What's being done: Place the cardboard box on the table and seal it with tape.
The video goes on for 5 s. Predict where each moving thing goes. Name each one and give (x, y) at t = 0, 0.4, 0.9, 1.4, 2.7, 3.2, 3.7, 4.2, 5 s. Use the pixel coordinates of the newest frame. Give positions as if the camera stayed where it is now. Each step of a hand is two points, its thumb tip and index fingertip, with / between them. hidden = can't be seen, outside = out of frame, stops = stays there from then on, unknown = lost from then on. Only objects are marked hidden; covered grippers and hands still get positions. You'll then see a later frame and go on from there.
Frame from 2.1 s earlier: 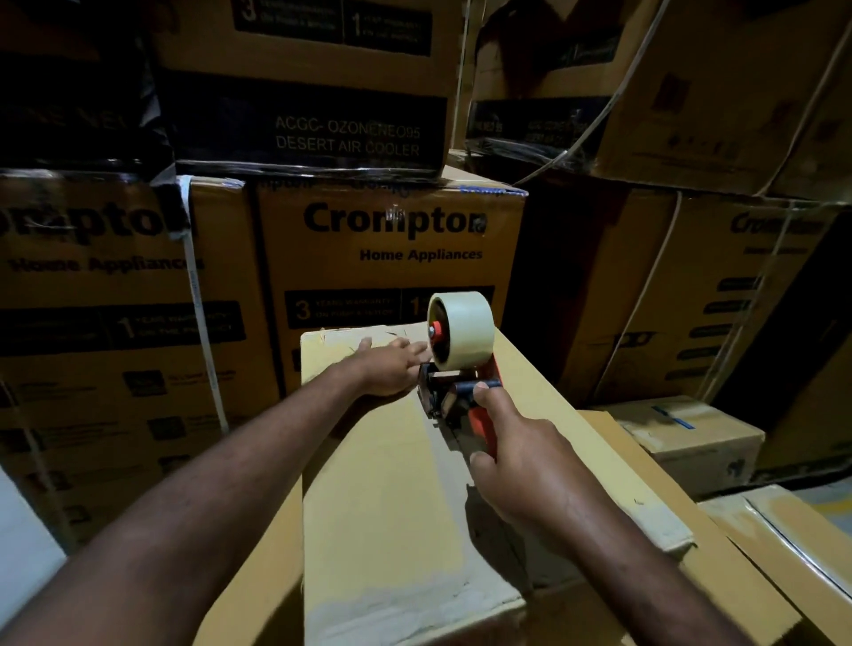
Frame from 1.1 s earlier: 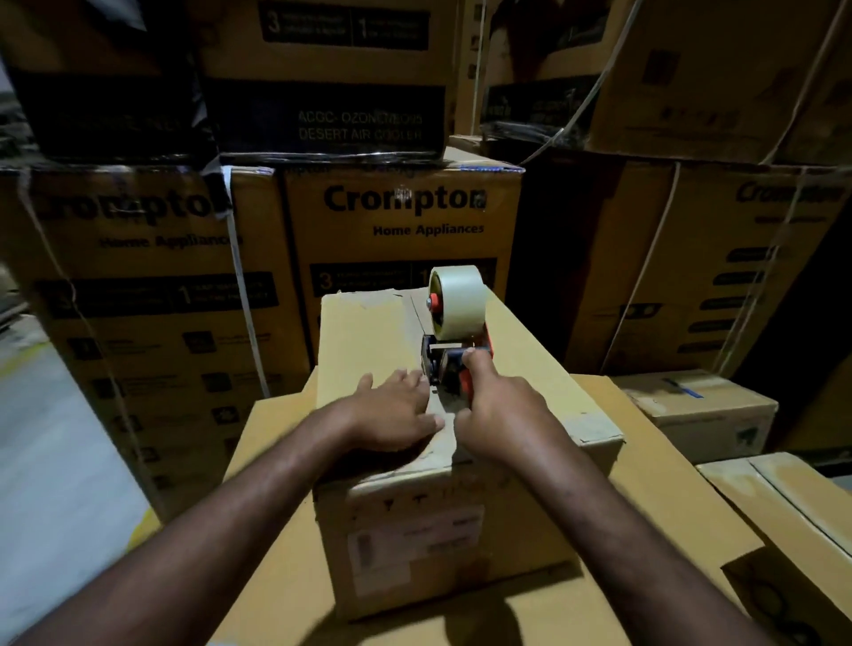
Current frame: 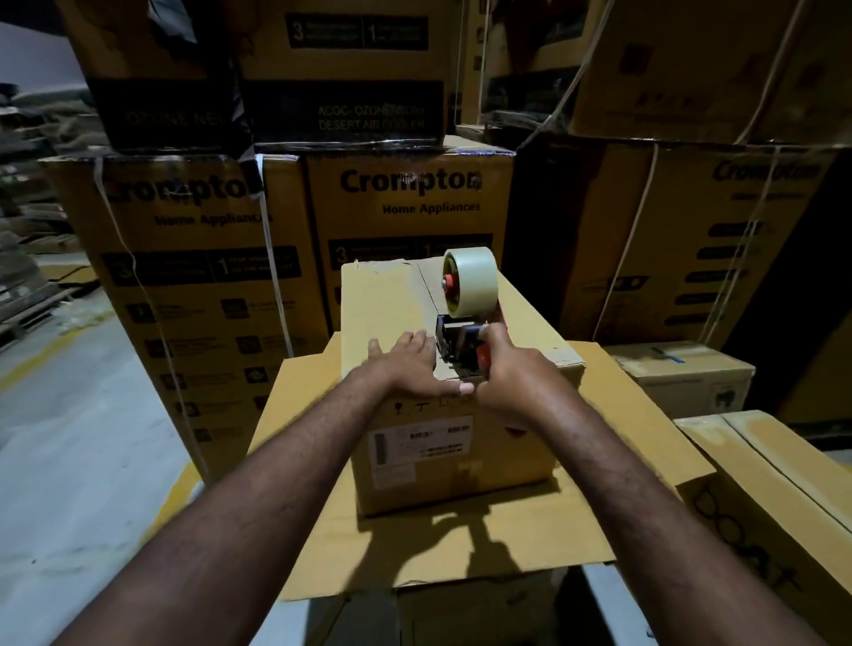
red tape dispenser with tape roll: (469, 314) (465, 323) (475, 351) (486, 396) (493, 443) (483, 419) (496, 436) (538, 430) (579, 288)
yellowish cardboard box with white labels: (450, 376) (450, 376) (450, 376) (450, 376) (450, 376) (450, 376) (450, 376) (450, 376) (478, 406)
left hand: (467, 384)/(432, 333) (461, 378)/(438, 331) (449, 383)/(461, 343) (434, 384)/(471, 363) (475, 392)/(484, 364) (471, 376)/(468, 366) (478, 385)/(476, 391) (466, 398)/(466, 380) (500, 373)/(495, 357)
right hand: (474, 383)/(480, 334) (491, 398)/(485, 338) (490, 438)/(499, 364) (484, 493)/(506, 420) (483, 541)/(513, 471) (467, 501)/(496, 440) (473, 521)/(502, 456) (520, 520)/(563, 446) (544, 333)/(581, 305)

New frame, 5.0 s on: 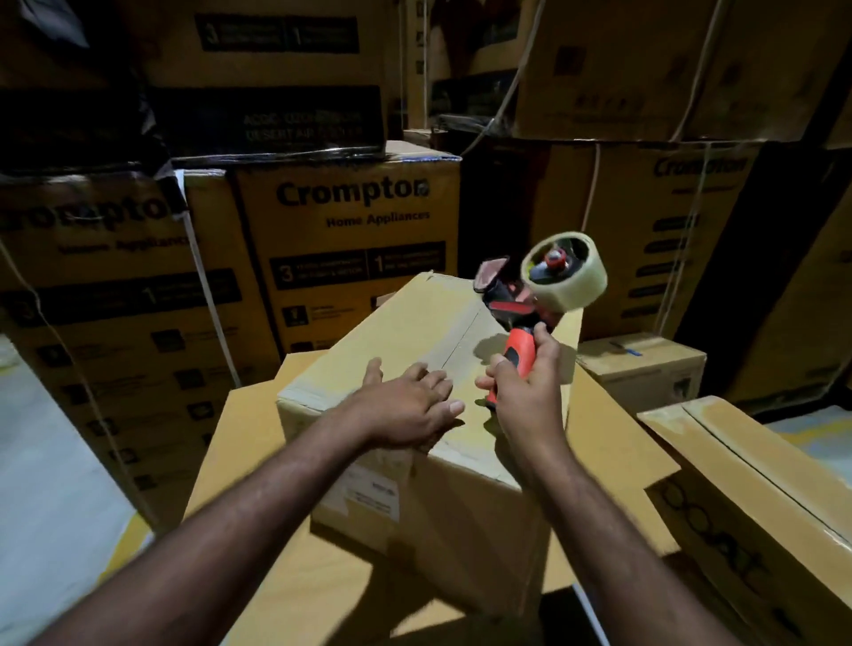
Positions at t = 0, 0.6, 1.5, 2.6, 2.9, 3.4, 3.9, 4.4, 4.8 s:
red tape dispenser with tape roll: (532, 304) (538, 305) (527, 307) (413, 304) (357, 281) (330, 261) (295, 259) (280, 293) (281, 295)
yellowish cardboard box with white labels: (439, 433) (455, 419) (432, 395) (430, 383) (443, 370) stops
left hand: (457, 401)/(453, 380) (496, 317)/(493, 305) (494, 320)/(487, 308) (326, 316)/(344, 337) (282, 268)/(329, 315) (285, 256)/(306, 290) (273, 296)/(274, 294) (265, 317)/(277, 312) (266, 306)/(272, 313)
right hand: (500, 355)/(536, 320) (501, 364)/(537, 321) (504, 350)/(533, 311) (413, 375)/(427, 316) (369, 362)/(382, 294) (362, 350)/(362, 282) (341, 335)/(329, 269) (319, 350)/(311, 292) (318, 351)/(313, 297)

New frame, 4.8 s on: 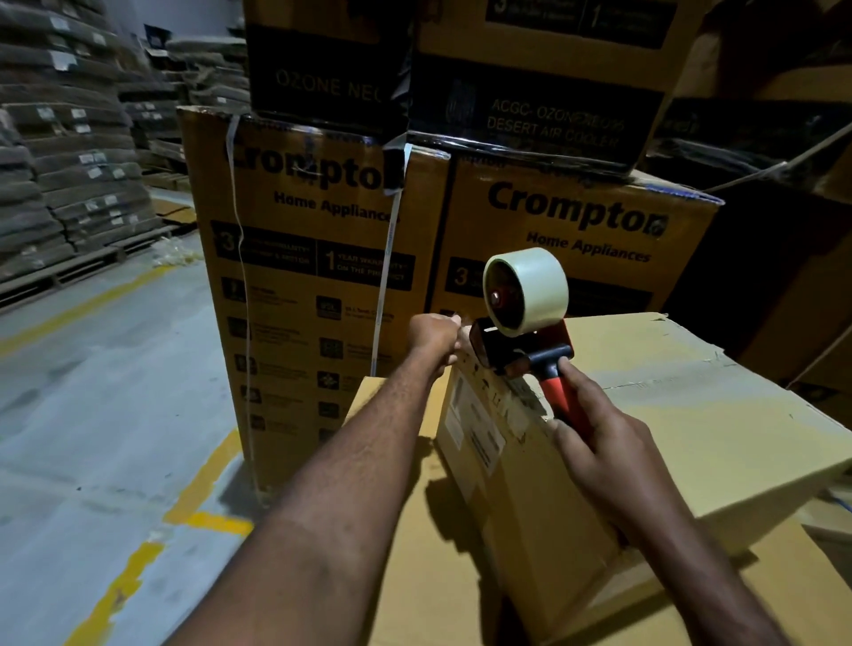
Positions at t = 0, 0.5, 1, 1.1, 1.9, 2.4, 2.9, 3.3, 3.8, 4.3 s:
red tape dispenser with tape roll: (523, 334) (509, 337) (530, 344) (531, 341) (510, 332) (539, 381) (563, 393) (629, 473) (681, 535) (729, 583)
yellowish cardboard box with white labels: (632, 459) (632, 459) (632, 459) (632, 459) (632, 459) (610, 457) (621, 455) (637, 474) stops
left hand: (458, 318)/(461, 328) (455, 325)/(460, 329) (451, 333)/(449, 336) (446, 311)/(451, 314) (491, 320)/(492, 322) (482, 322)/(469, 296) (518, 378)/(513, 338) (548, 407)/(517, 331) (553, 437)/(502, 359) (619, 449)/(572, 416)
right hand: (550, 420)/(565, 351) (544, 430)/(556, 352) (558, 425)/(570, 355) (556, 422)/(569, 353) (551, 415)/(543, 342) (590, 494)/(592, 398) (608, 505)/(603, 414) (698, 629)/(692, 506) outside/(759, 572) outside/(835, 631)

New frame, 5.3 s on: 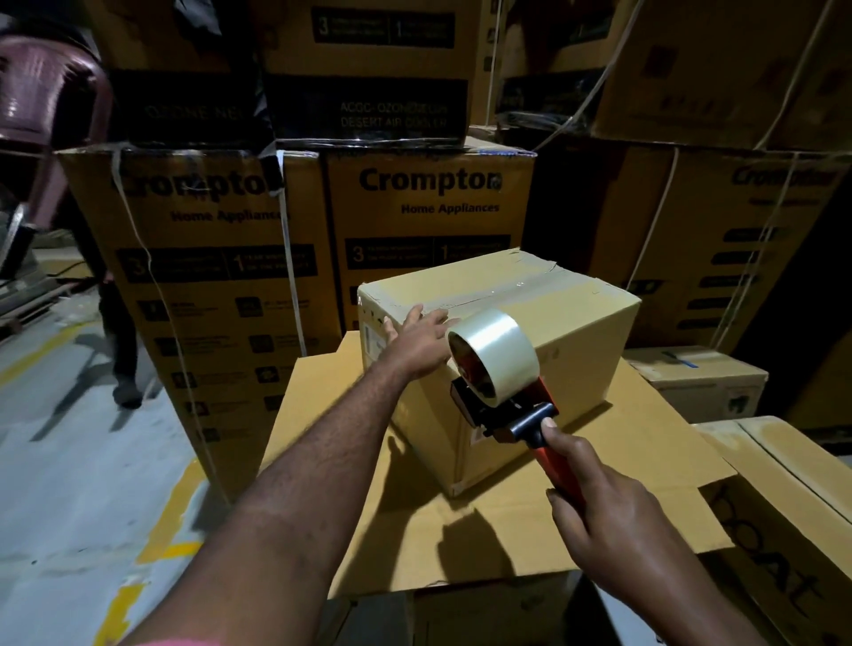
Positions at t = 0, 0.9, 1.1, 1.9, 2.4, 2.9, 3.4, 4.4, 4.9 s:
red tape dispenser with tape roll: (502, 390) (495, 400) (493, 398) (528, 283) (400, 232) (413, 256) (408, 260) stops
yellowish cardboard box with white labels: (495, 357) (495, 357) (495, 357) (477, 351) (488, 351) stops
left hand: (471, 340)/(454, 311) (487, 373)/(468, 339) (498, 378)/(472, 340) (397, 339)/(378, 329) (401, 354)/(387, 332) (375, 287)/(411, 307) (394, 304)/(401, 303) (366, 268)/(374, 272) (375, 281)/(356, 277)
right hand: (540, 487)/(549, 410) (506, 489)/(524, 420) (507, 483)/(527, 412) (531, 365)/(553, 301) (397, 285)/(418, 250) (401, 301)/(426, 270) stops

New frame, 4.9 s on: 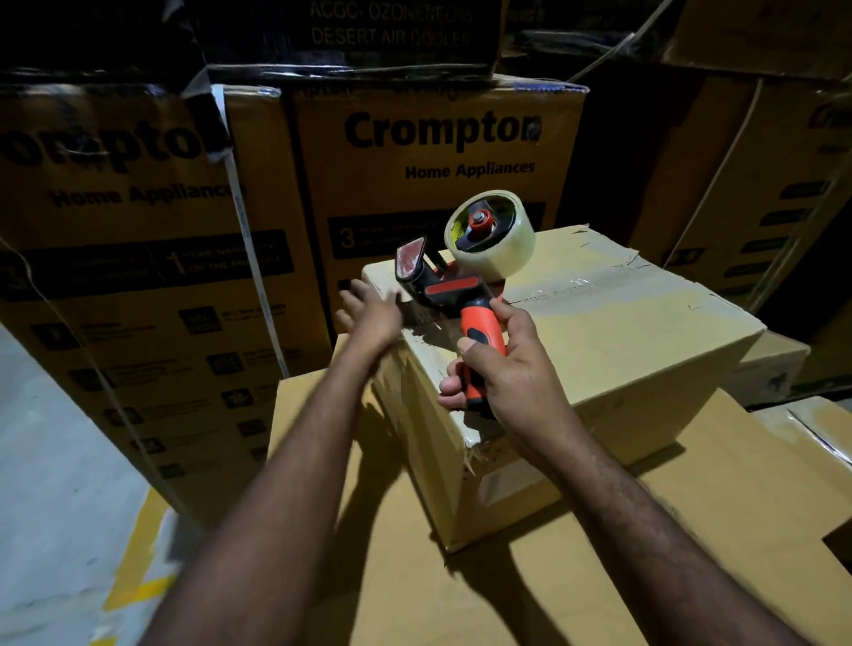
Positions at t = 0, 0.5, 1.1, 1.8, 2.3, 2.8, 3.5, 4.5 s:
red tape dispenser with tape roll: (467, 281) (498, 280) (696, 230) (653, 239) (824, 193) (835, 200) (734, 238) (724, 244)
yellowish cardboard box with white labels: (550, 373) (563, 370) (527, 404) (480, 393) stops
left hand: (388, 288)/(356, 280) (491, 422)/(467, 359) (350, 405)/(381, 390) (517, 216)/(561, 267) (708, 209)/(713, 235) (719, 216)/(717, 232) (629, 229)/(623, 237) (604, 243)/(591, 249)
right hand: (464, 339)/(484, 290) (485, 326)/(502, 294) (657, 320)/(691, 267) (669, 361)/(684, 277) (805, 313)/outside (815, 308)/outside (738, 309)/(771, 258) (729, 303)/(762, 251)

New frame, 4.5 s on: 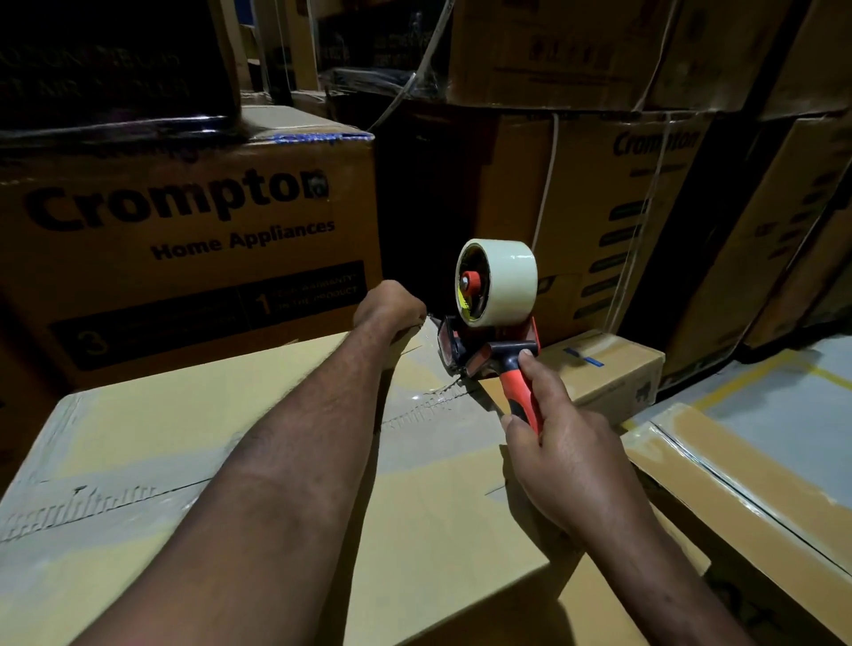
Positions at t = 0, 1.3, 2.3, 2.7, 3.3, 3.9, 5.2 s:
red tape dispenser with tape roll: (493, 330) (510, 346) (567, 397) (599, 432) (671, 514) (726, 559) outside
left hand: (421, 305)/(409, 314) (445, 317)/(428, 330) (488, 363)/(477, 367) (510, 376)/(496, 389) (526, 398)/(498, 419) (550, 443)/(530, 472) (624, 536)/(580, 527)
right hand: (507, 406)/(532, 335) (542, 428)/(546, 350) (616, 512)/(616, 416) (648, 571)/(655, 456) outside/(745, 554) outside/(798, 604) outside

